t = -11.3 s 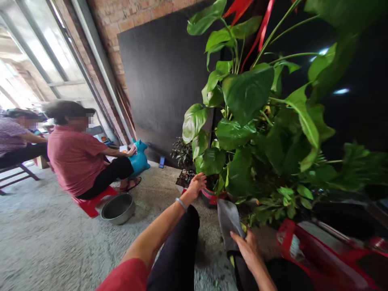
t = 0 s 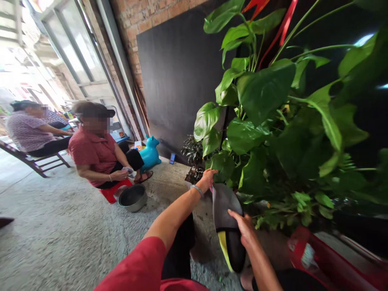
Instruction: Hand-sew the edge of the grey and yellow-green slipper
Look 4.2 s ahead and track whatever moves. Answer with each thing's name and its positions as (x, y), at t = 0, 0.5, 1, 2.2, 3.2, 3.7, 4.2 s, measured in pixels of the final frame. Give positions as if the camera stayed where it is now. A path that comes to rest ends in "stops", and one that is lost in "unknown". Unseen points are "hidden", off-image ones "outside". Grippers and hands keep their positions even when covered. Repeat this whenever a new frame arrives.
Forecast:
grey and yellow-green fabric slipper: hidden (241, 231) (270, 226) (303, 245) (298, 183) (298, 188) (325, 182)

